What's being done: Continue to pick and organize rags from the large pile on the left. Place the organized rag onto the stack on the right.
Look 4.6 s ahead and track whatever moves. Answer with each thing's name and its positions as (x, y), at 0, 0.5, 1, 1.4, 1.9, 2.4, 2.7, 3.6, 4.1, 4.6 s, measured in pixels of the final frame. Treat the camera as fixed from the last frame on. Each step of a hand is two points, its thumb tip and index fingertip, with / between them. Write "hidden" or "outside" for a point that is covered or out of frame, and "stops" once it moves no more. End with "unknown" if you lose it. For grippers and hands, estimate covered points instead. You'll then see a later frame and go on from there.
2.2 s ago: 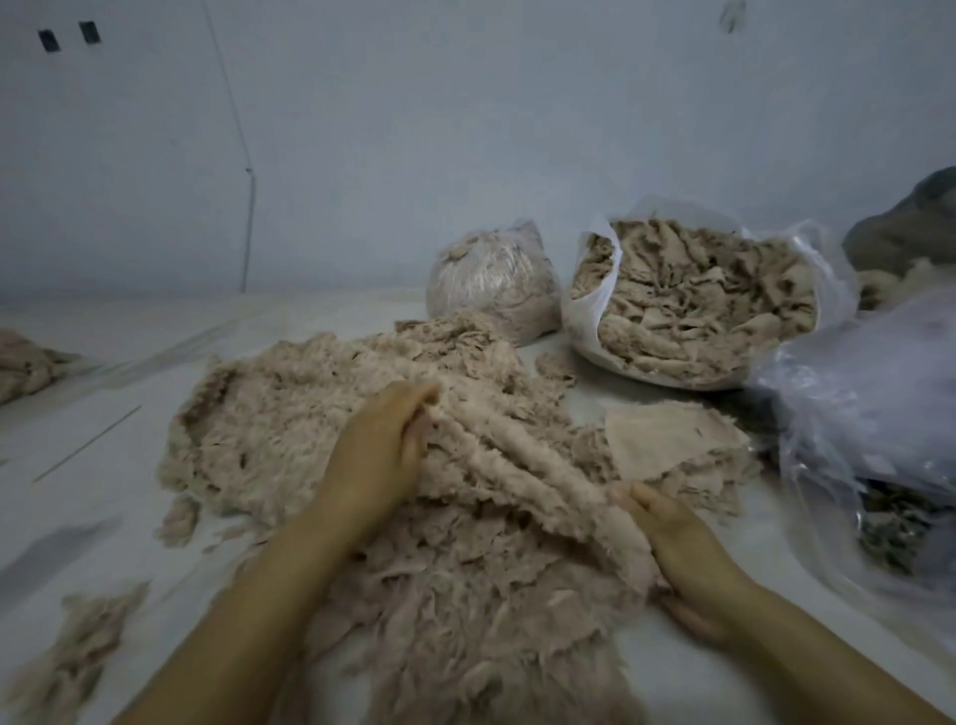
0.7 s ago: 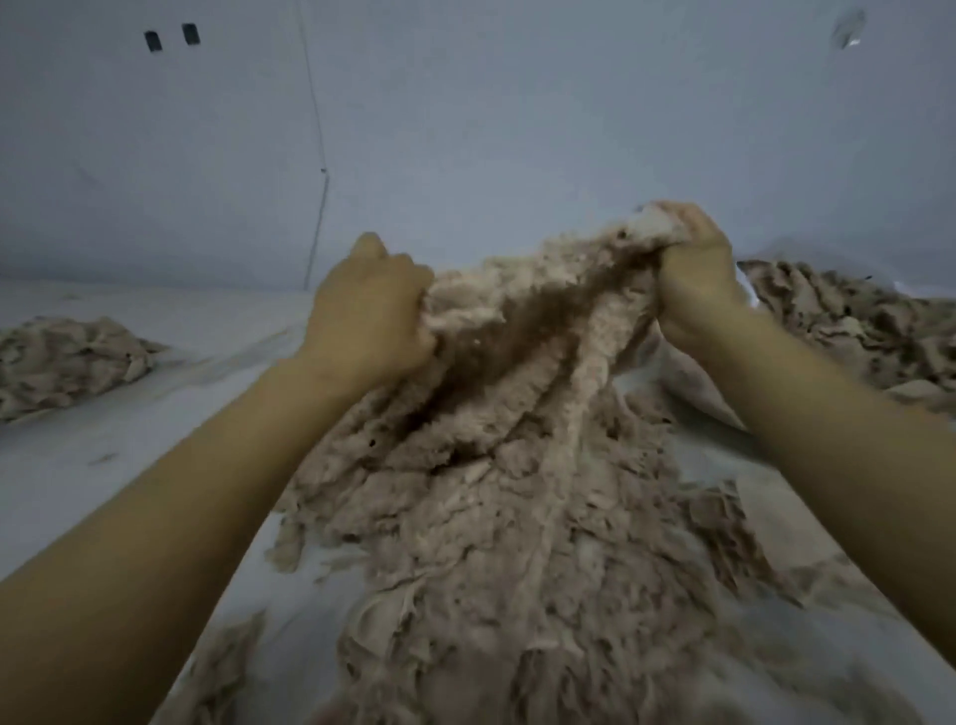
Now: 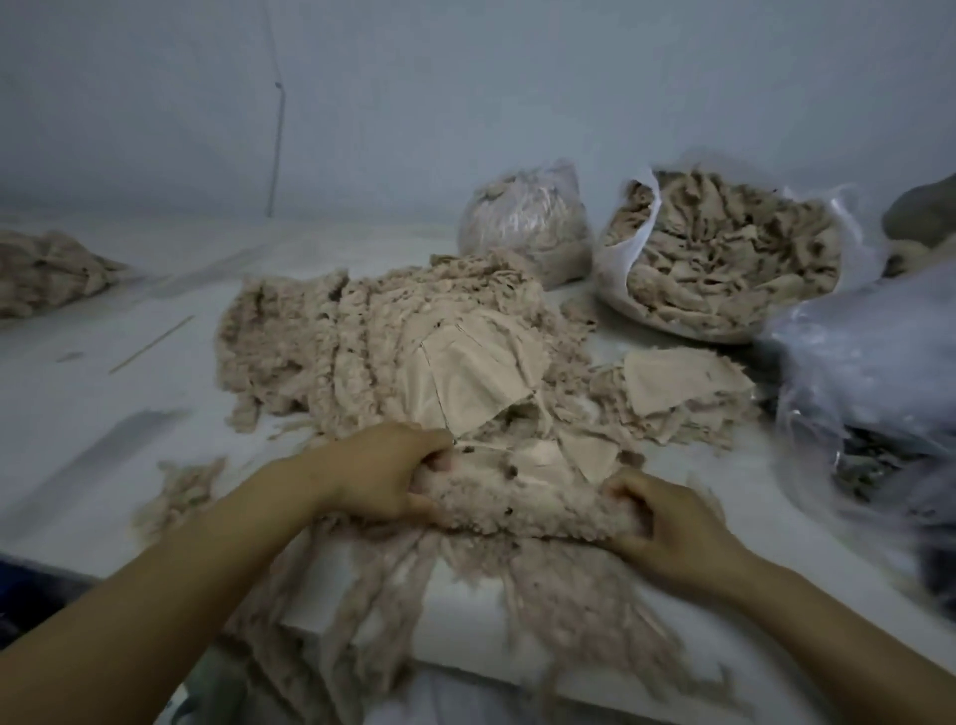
large tattered beige fabric bundle: (448, 419) (444, 435) (432, 410) (433, 393) stops
beige rag piece: (587, 456) (587, 456) (601, 505) (606, 487) (620, 443) (613, 459) (649, 421) (648, 403) (670, 374) (667, 349)
left hand: (451, 512)/(440, 478) (399, 531)/(405, 532) (572, 558)/(559, 476) (577, 470)/(570, 432) (579, 398)/(569, 436) (608, 437)/(603, 442) (594, 457)/(595, 481) (585, 378)/(598, 413) (610, 396)/(584, 361) (563, 395)/(573, 392)
right hand: (599, 540)/(610, 517) (629, 619)/(637, 637) (604, 448)/(611, 456) (583, 448)/(611, 455) (612, 411)/(618, 405) (600, 417)/(602, 436) (667, 376)/(662, 395) (683, 356)/(671, 363) (637, 323)/(628, 329) (688, 293)/(680, 303)

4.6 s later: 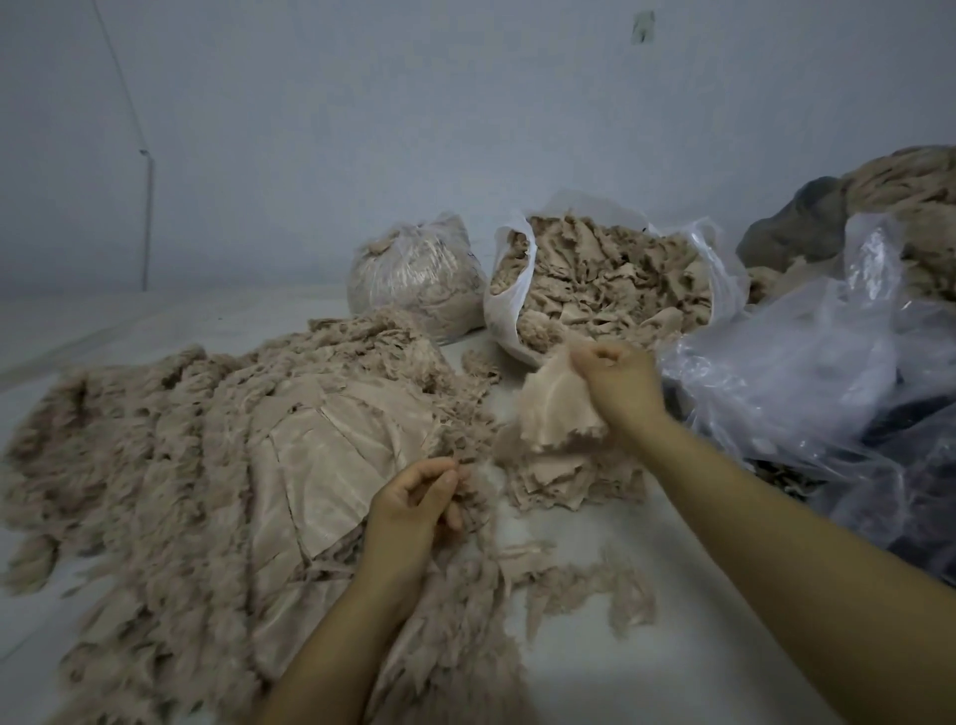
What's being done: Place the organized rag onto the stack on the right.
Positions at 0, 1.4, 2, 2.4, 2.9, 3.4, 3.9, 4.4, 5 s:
beige rag piece: (560, 401) (574, 414) (574, 414) (574, 414) (574, 414) (574, 414) hidden hidden hidden
beige rag piece: hidden hidden (462, 530) (478, 572) (502, 566) (545, 511) (591, 431) (600, 438) (600, 438)
beige rag piece: hidden hidden hidden hidden hidden hidden hidden (374, 590) (406, 554)
left hand: (451, 473)/(462, 468) (481, 471)/(475, 505) (443, 470)/(457, 502) (462, 482)/(458, 515) (407, 445)/(418, 481) (448, 477)/(435, 512) (433, 552)/(439, 529) (374, 555)/(359, 549) (391, 498)/(372, 539)
right hand: (571, 339)/(566, 350) (469, 569)/(483, 570) (504, 528)/(513, 532) (487, 515)/(488, 538) (514, 477)/(525, 509) (576, 428)/(560, 442) (618, 370)/(618, 366) (428, 590)/(440, 620) (418, 575)/(420, 571)

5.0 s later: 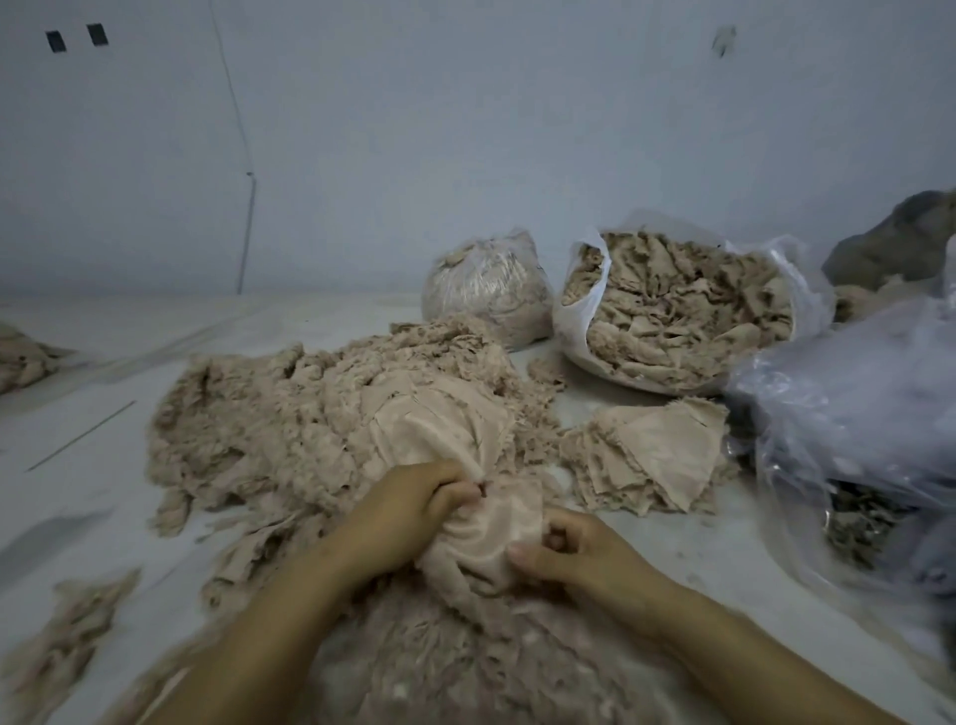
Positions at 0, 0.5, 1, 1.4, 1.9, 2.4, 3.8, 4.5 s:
beige rag piece: (490, 531) (559, 523) (534, 499) (572, 536) (577, 533) (572, 568) (559, 537) (593, 520)
left hand: (475, 482)/(460, 514) (550, 483)/(537, 483) (515, 444)/(519, 463) (582, 507)/(554, 451) (562, 473)/(575, 495) (601, 508)/(603, 522) (574, 477)/(582, 495) (564, 470)/(560, 516)
right hand: (504, 548)/(501, 548) (580, 464)/(564, 482) (622, 462)/(635, 497) (582, 490)/(584, 510) (608, 482)/(610, 501) (591, 486)/(597, 516) (618, 467)/(584, 504) (595, 444)/(616, 479)

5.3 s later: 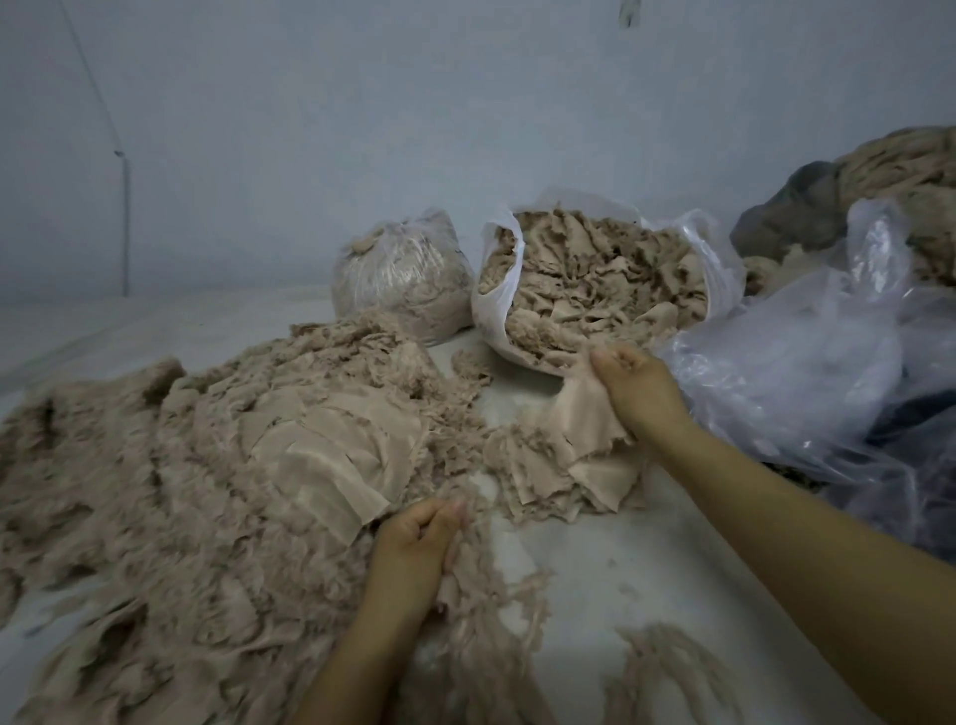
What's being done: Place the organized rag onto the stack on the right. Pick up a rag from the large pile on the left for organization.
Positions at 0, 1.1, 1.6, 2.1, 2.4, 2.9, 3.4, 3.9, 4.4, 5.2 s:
large tattered beige fabric bundle: (269, 493) (269, 493) (282, 527) (276, 474) (267, 492) (241, 510) (197, 518) stops
beige rag piece: hidden hidden hidden hidden hidden (412, 526) (428, 521) (493, 501) (510, 512) (596, 520)
left hand: (462, 498)/(462, 546) (405, 549)/(418, 552) (234, 549)/(180, 501) (103, 400)/(148, 409) (101, 536)/(104, 533) (348, 583)/(333, 463) (375, 498)/(375, 452) (449, 477)/(439, 515) (497, 458)/(501, 459) (531, 487)/(540, 515)
right hand: (590, 345)/(590, 361) (466, 545)/(438, 542) (412, 527)/(418, 565) (434, 373)/(427, 365) (480, 483)/(470, 482) (459, 504)/(480, 512) (441, 457)/(460, 468) (506, 446)/(513, 465) (527, 442)/(526, 466) (635, 469)/(648, 476)

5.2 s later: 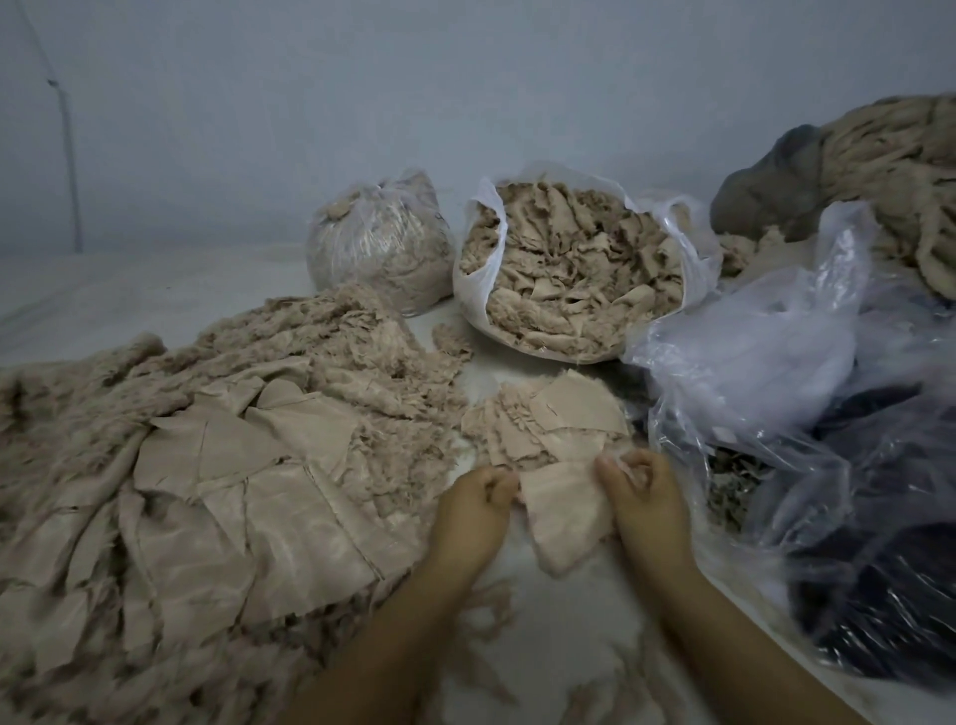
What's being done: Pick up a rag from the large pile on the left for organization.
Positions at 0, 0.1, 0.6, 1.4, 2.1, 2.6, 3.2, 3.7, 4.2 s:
beige rag piece: (306, 538) (306, 538) (306, 538) (306, 538) (413, 505) (456, 533) (474, 503) (563, 506) (580, 510)
left hand: (509, 470)/(516, 497) (482, 451)/(493, 462) (423, 448)/(436, 440) (288, 463)/(311, 440) (417, 453)/(443, 467) (470, 456)/(494, 478) (433, 470)/(434, 504) (421, 494)/(418, 521) (234, 441)/(249, 433)
right hand: (604, 453)/(616, 458) (613, 463)/(642, 448) (510, 547)/(501, 547) (363, 484)/(366, 504) (461, 452)/(432, 461) (455, 444)/(440, 477) (492, 435)/(486, 468) (570, 438)/(577, 467) (395, 475)/(408, 503)

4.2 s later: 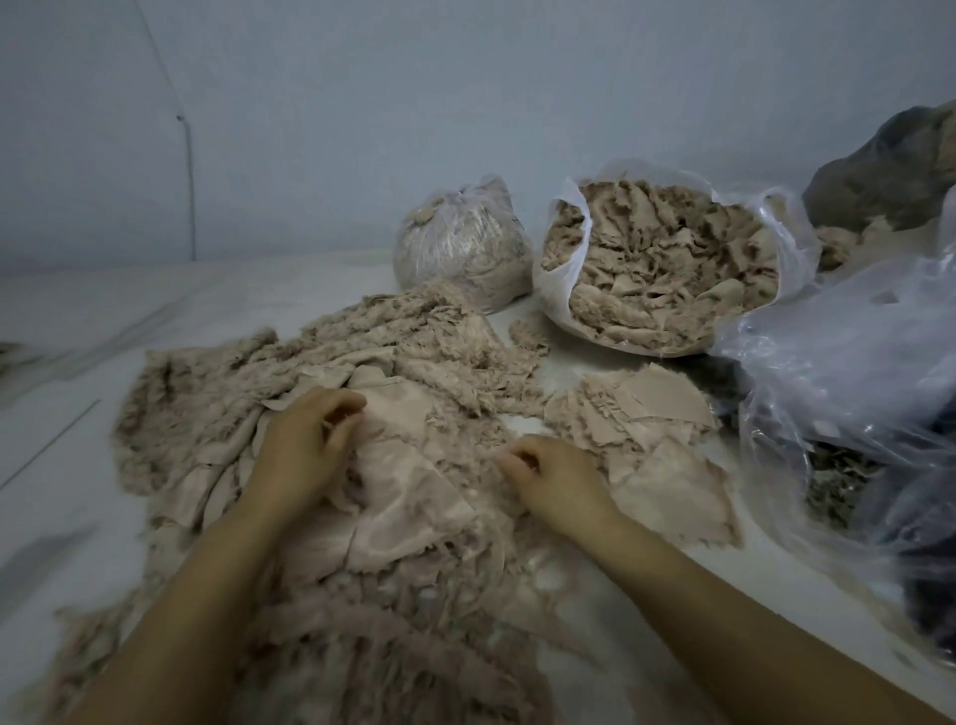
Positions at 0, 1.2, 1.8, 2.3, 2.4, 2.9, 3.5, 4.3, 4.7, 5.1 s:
beige rag piece: (406, 505) (477, 510) (437, 466) (440, 494) (438, 485) (449, 507) (492, 490) (564, 503) (518, 507) (614, 474)
left hand: (355, 412)/(366, 406) (501, 459)/(489, 475) (460, 394)/(450, 418) (479, 422)/(473, 443) (452, 403)/(439, 431) (402, 366)/(403, 399) (473, 431)/(453, 466) (580, 433)/(575, 444) (561, 438)/(565, 458) (551, 459)/(544, 477)
right hand: (491, 450)/(502, 476) (511, 475)/(500, 485) (465, 495)/(476, 474) (453, 453)/(450, 462) (463, 453)/(477, 477) (476, 450)/(477, 477) (523, 416)/(504, 435) (587, 422)/(575, 433) (587, 473)/(560, 495) (662, 435)/(663, 456)

